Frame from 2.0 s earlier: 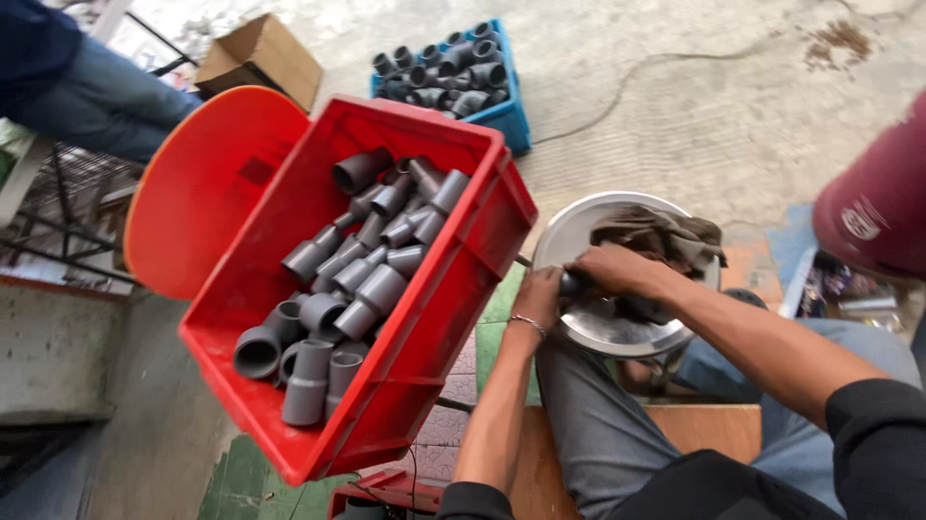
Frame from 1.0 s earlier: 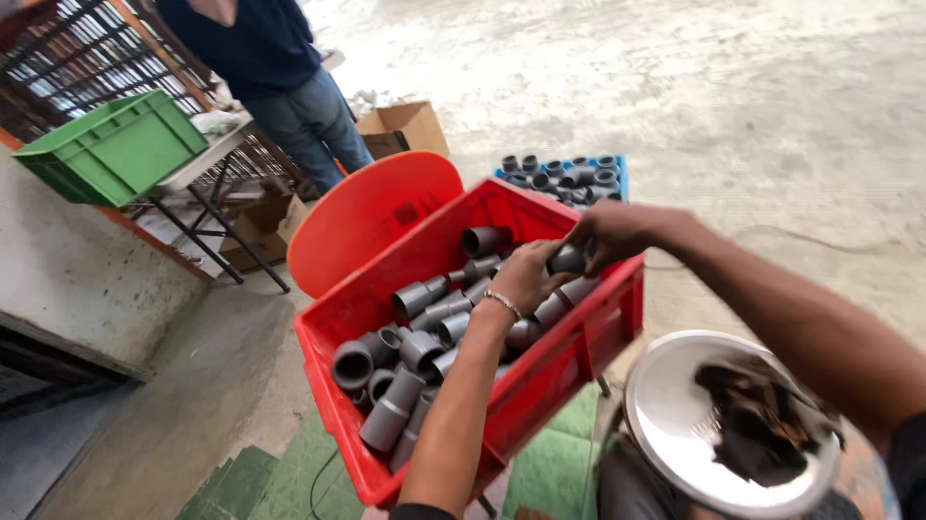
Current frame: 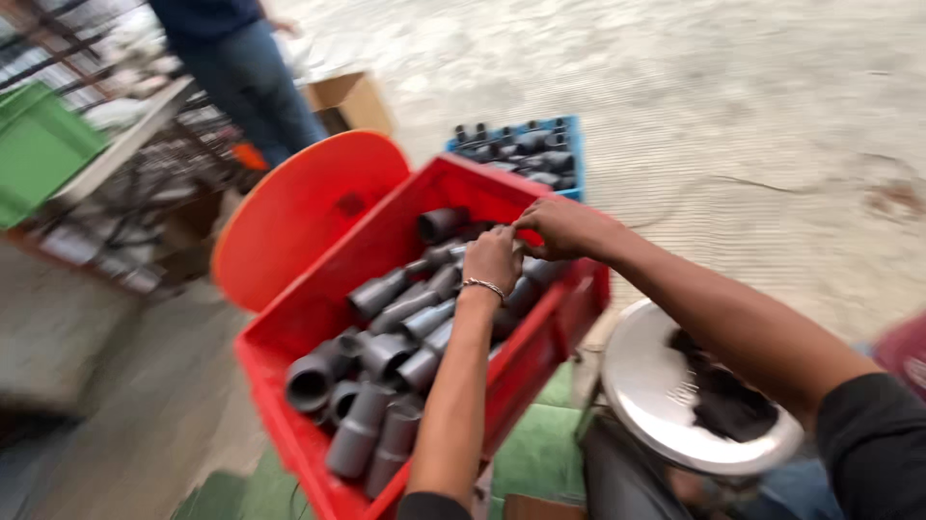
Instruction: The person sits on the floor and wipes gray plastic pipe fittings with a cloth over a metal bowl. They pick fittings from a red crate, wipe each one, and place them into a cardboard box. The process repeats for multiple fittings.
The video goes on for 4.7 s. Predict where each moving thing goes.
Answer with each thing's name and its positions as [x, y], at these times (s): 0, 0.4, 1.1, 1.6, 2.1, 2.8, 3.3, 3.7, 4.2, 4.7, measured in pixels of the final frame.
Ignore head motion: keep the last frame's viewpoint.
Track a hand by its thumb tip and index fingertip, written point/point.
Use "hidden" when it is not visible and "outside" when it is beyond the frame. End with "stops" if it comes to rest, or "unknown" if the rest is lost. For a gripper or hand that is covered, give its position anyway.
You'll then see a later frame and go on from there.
gray pipe reducer fitting: hidden hidden hidden hidden hidden outside outside [668, 380] [671, 372] [671, 364]
dark brown wiping cloth: [723, 393] [723, 393] [723, 393] [723, 393] [723, 393] [723, 393] [723, 393] [714, 374] [727, 388] [701, 412]
left hand: [522, 252]/[513, 233] [802, 312]/[792, 293] outside outside outside outside outside [692, 387]/[656, 366] [687, 360]/[655, 362] [669, 355]/[657, 336]
right hand: [524, 250]/[517, 235] [811, 319]/[805, 300] outside outside outside outside outside [732, 339]/[725, 313] [708, 395]/[719, 354] [703, 379]/[710, 361]

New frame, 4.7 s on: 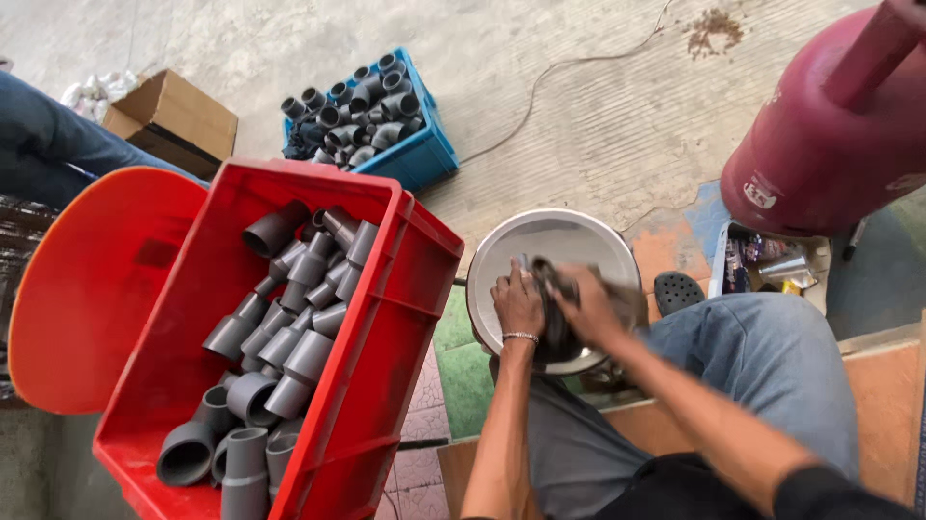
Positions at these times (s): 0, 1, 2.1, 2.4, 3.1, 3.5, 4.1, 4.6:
gray pipe reducer fitting: [530, 283] [516, 272] [541, 272] [534, 264] [528, 269] [539, 266] [526, 272] [535, 269]
dark brown wiping cloth: [582, 306] [589, 304] [597, 309] [598, 308] [593, 308] [596, 319] [586, 281] [600, 335]
left hand: [524, 277]/[513, 261] [530, 263]/[503, 253] [536, 263]/[527, 264] [522, 255]/[512, 266] [519, 258]/[519, 269] [524, 251]/[521, 270] [528, 257]/[515, 266] [515, 251]/[518, 259]
right hand: [552, 290]/[556, 269] [542, 288]/[548, 278] [550, 309]/[549, 296] [547, 293]/[550, 290] [548, 285]/[560, 277] [551, 298]/[569, 290] [547, 245]/[573, 237] [550, 306]/[554, 296]

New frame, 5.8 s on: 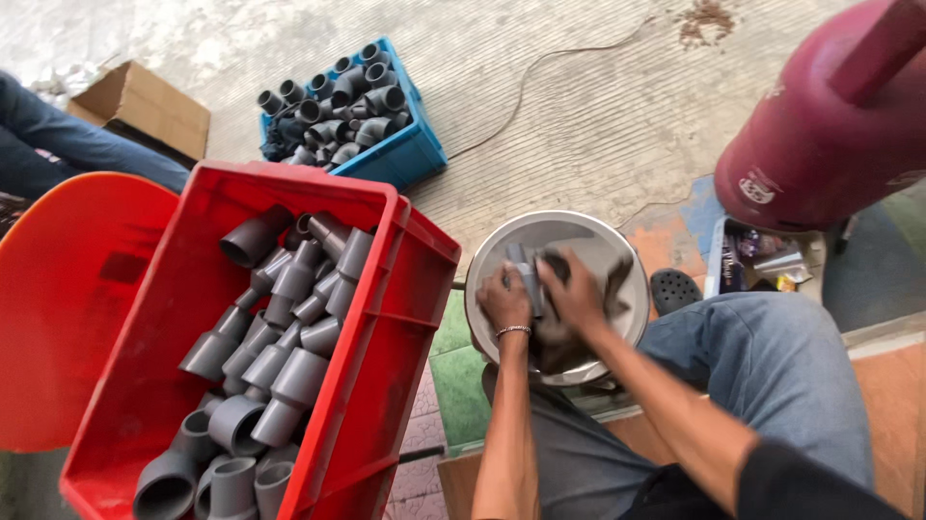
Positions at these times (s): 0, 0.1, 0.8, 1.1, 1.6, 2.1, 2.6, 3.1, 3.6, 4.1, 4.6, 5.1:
gray pipe reducer fitting: [524, 280] [528, 289] [521, 279] [530, 288] [521, 287] [526, 287] [509, 281] [525, 292] [504, 287] [530, 285] [522, 276] [532, 291]
dark brown wiping cloth: [576, 311] [579, 344] [578, 311] [579, 320] [575, 310] [570, 307] [570, 303] [579, 347] [566, 321] [572, 324] [580, 341] [572, 309]
left hand: [513, 268]/[511, 269] [508, 268]/[507, 268] [523, 265]/[507, 266] [518, 269]/[516, 270] [491, 269]/[495, 274] [522, 274]/[512, 276] [522, 270]/[511, 266] [503, 274]/[508, 281] [499, 272]/[487, 269] [510, 272]/[516, 277] [519, 264]/[508, 275] [511, 275]/[516, 288]
right hand: [538, 272]/[549, 269] [544, 307]/[553, 298] [534, 261]/[549, 252] [537, 263]/[550, 252] [531, 260]/[548, 252] [534, 250]/[556, 243] [523, 252]/[536, 245] [543, 311]/[556, 313] [522, 288]/[533, 279] [533, 293]/[547, 287] [539, 304]/[550, 300] [533, 254]/[547, 254]

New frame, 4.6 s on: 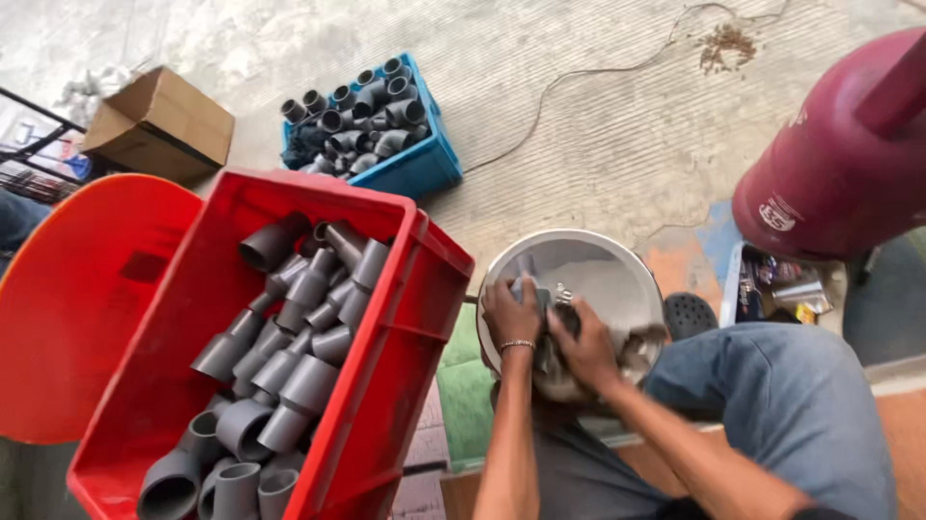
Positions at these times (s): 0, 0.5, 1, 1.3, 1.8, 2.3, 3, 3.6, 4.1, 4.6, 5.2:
gray pipe reducer fitting: [530, 286] [539, 301] [535, 303] [543, 301] [530, 299] [533, 301] [541, 271] [556, 290] [555, 299] [561, 303] [552, 300]
dark brown wiping cloth: [587, 354] [580, 321] [578, 318] [583, 350] [578, 356] [581, 340] [597, 325] [600, 337] [597, 341] [610, 308] [605, 310]
left hand: [526, 273]/[515, 285] [519, 285]/[524, 298] [520, 285]/[518, 296] [525, 285]/[526, 295] [516, 286]/[512, 298] [509, 279]/[510, 293] [518, 269]/[519, 285] [565, 326]/[529, 293] [564, 335]/[538, 293] [565, 335]/[548, 291] [579, 321]/[537, 296]
right hand: [546, 315]/[558, 311] [541, 264]/[555, 264] [540, 263]/[556, 254] [545, 308]/[562, 297] [546, 318]/[556, 312] [557, 272]/[578, 264] [587, 256]/[596, 259] [605, 297]/[616, 281] [573, 292]/[578, 278] [560, 272]/[553, 254] [562, 284]/[553, 268]

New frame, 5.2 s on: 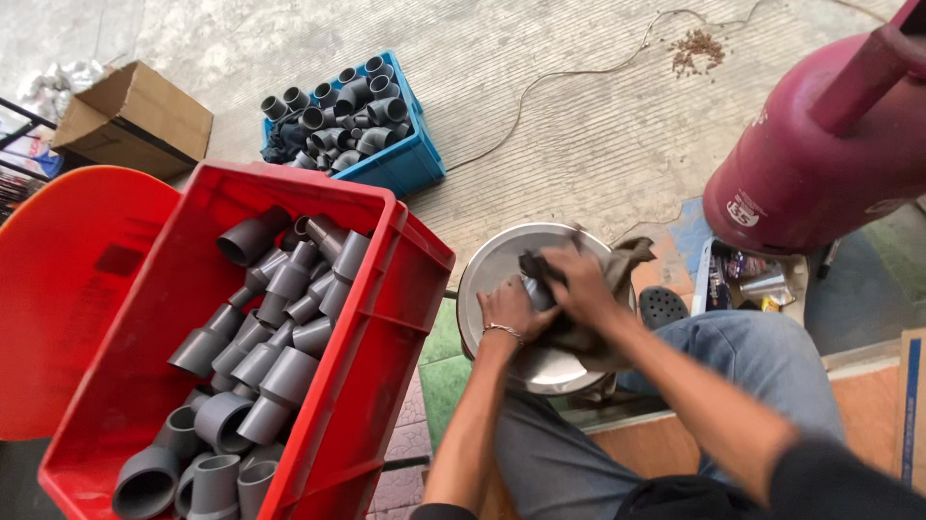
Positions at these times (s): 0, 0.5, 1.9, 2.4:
dark brown wiping cloth: [586, 300] [593, 313] [568, 328] [573, 347]
left hand: [561, 311]/[521, 288] [552, 315]/[521, 289] [510, 279]/[503, 287] [500, 268]/[504, 282]
right hand: [545, 276]/[536, 261] [565, 309]/[549, 293] [542, 301]/[545, 284] [543, 336]/[540, 309]

